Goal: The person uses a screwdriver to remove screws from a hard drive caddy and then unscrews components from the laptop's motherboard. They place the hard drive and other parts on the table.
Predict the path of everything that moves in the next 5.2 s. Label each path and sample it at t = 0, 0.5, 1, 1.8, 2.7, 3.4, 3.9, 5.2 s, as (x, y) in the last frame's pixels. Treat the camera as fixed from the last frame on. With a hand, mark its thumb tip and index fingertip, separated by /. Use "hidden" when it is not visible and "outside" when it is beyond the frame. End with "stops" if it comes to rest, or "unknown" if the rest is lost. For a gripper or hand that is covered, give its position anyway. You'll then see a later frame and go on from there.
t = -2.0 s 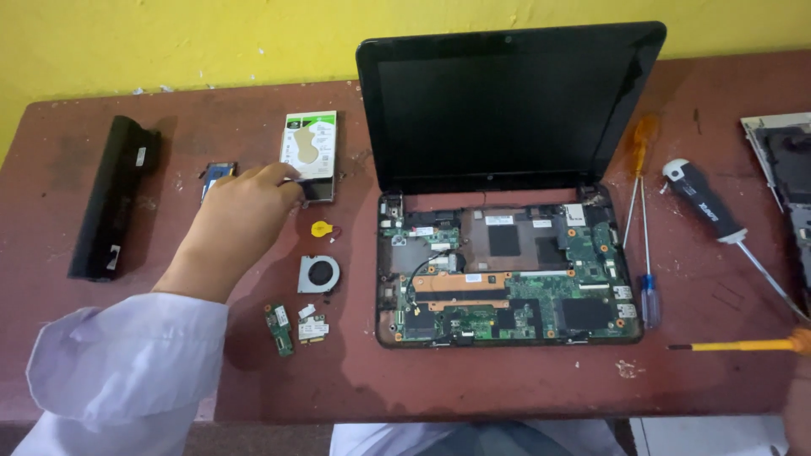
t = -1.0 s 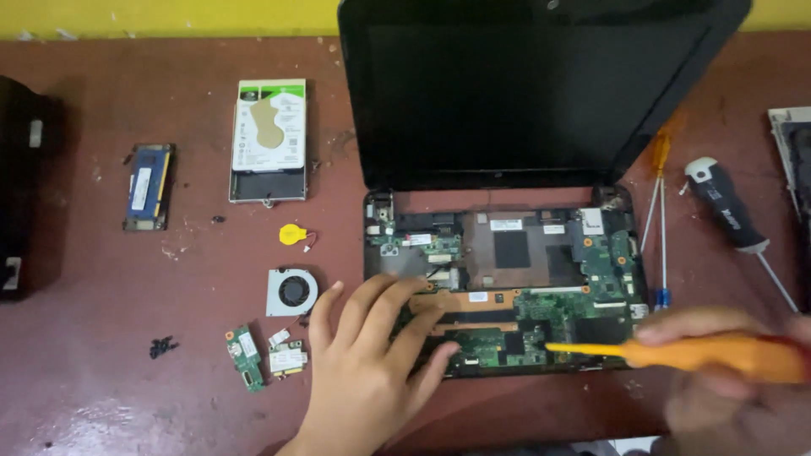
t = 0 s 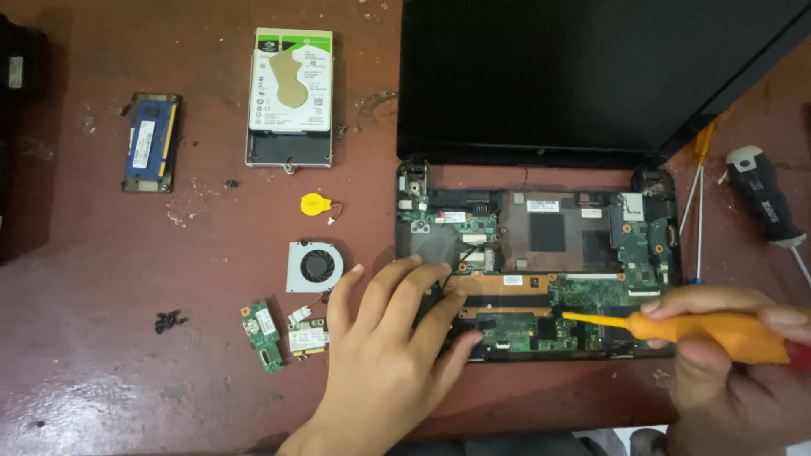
yellow-orange screwdriver with red cap: (691, 329) (688, 330) (680, 335) (653, 335) (664, 311) (671, 309) (669, 316) (668, 325)
right hand: (694, 332)/(737, 304) (672, 312)/(661, 315) (656, 318)/(649, 316) (662, 380)/(661, 346) (732, 334)/(717, 320) (719, 323)/(749, 289) (732, 339)/(728, 294) (701, 346)/(713, 330)

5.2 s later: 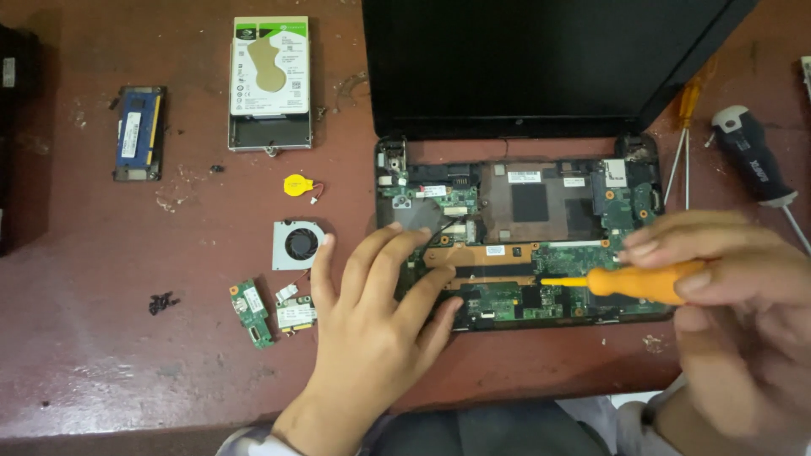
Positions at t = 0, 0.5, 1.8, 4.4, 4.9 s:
yellow-orange screwdriver with red cap: (640, 282) (638, 274) (621, 264) hidden hidden
left hand: (454, 292)/(443, 275) (454, 292)/(443, 275) (452, 291)/(445, 277) (253, 328)/(244, 328) (290, 331)/(288, 335)
right hand: (675, 302)/(682, 283) (668, 305)/(694, 273) (633, 284)/(667, 250) unknown

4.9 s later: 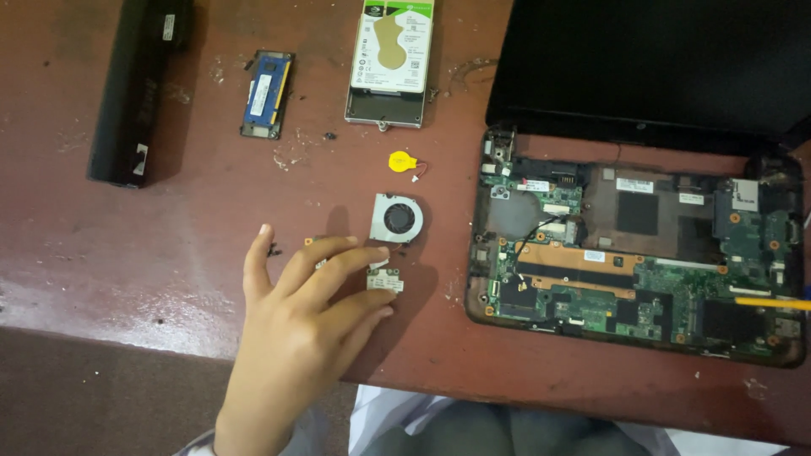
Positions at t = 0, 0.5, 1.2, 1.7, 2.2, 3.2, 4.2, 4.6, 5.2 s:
yellow-orange screwdriver with red cap: hidden (786, 314) (692, 280) (635, 289) (652, 273) (651, 286) (672, 260) (668, 261) (659, 267)
left hand: (386, 300)/(385, 303) (526, 359)/(530, 317) (532, 346)/(531, 302) (533, 345)/(531, 302) (540, 342)/(537, 299) (539, 344)/(536, 305) stops

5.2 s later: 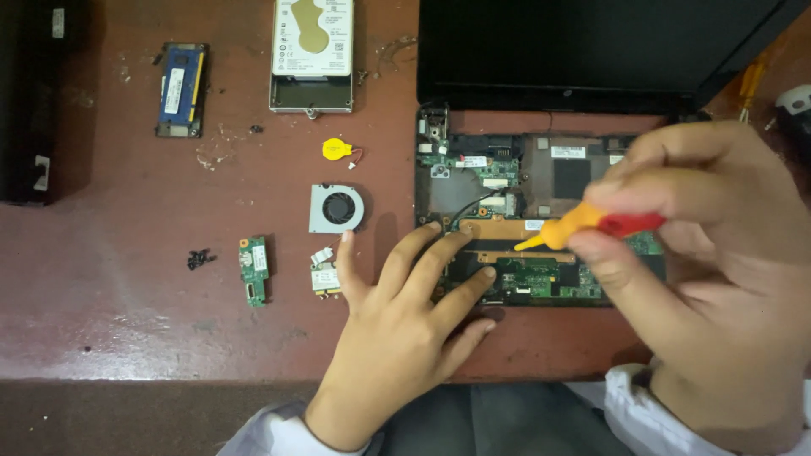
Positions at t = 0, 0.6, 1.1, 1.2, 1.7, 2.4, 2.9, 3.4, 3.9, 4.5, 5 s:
yellow-orange screwdriver with red cap: (583, 224) (637, 225) (673, 235) (678, 232) (675, 229) (652, 190) (624, 179) (619, 185) (619, 182) (565, 187) (573, 180)
left hand: (489, 320)/(481, 281) (491, 311)/(461, 270) (366, 282)/(361, 283) (342, 280)/(341, 290) (322, 291)/(328, 305) (494, 350)/(483, 273) (511, 347)/(486, 256) stops
right hand: (581, 225)/(600, 188) (693, 224)/(725, 173) (739, 229)/(712, 180) (753, 222)/(722, 178) (764, 219)/(725, 187) (677, 194)/(663, 152) (640, 181)/(668, 120) (632, 184)/(651, 129) (633, 187)/(652, 139) (550, 206)/(594, 131) (560, 176)/(564, 151)

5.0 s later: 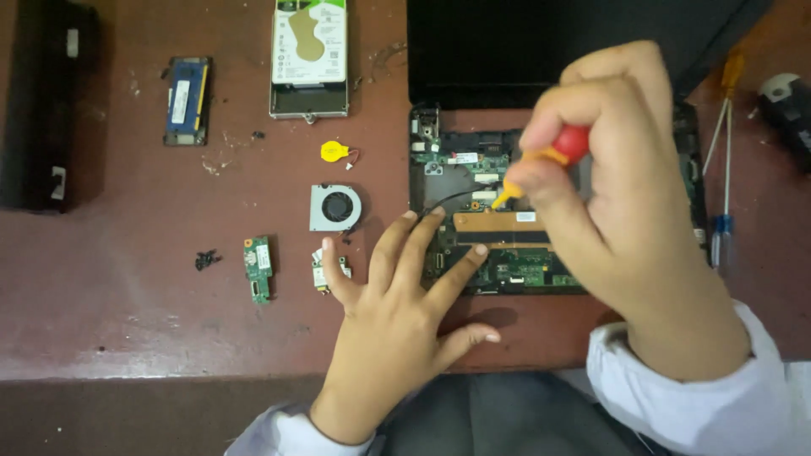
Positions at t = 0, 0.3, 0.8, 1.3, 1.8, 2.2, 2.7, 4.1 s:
yellow-orange screwdriver with red cap: (539, 166) (543, 157) (557, 158) (556, 152) (553, 150) (558, 142) (562, 141) (600, 120)
right hand: (524, 161)/(532, 141) (577, 146)/(540, 113) (536, 163)/(543, 118) (532, 158)/(567, 121) (534, 168)/(577, 134) (593, 133)/(597, 98) (599, 133)/(600, 103) (651, 110)/(659, 60)

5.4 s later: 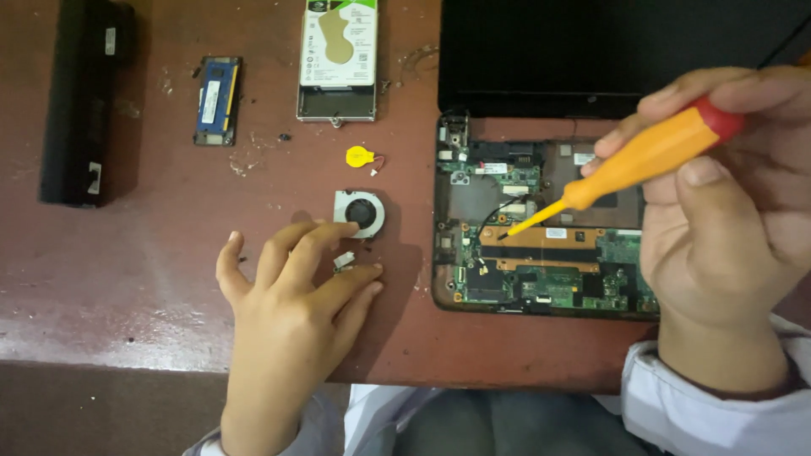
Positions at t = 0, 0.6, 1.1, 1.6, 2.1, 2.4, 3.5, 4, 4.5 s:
yellow-orange screwdriver with red cap: (627, 167) (599, 174) (593, 180) (548, 219) (530, 230) (529, 202) (532, 209) (549, 196) (549, 206)
left hand: (370, 277)/(371, 279) (464, 302)/(447, 280) (464, 297)/(445, 288) stops
right hand: (696, 156)/(717, 102) (652, 168)/(666, 126) (639, 179)/(653, 134) (533, 248)/(564, 189) (493, 287)/(503, 240) (546, 200)/(512, 157) (565, 196)/(532, 189) (593, 177)/(553, 161) (578, 185)/(551, 176)

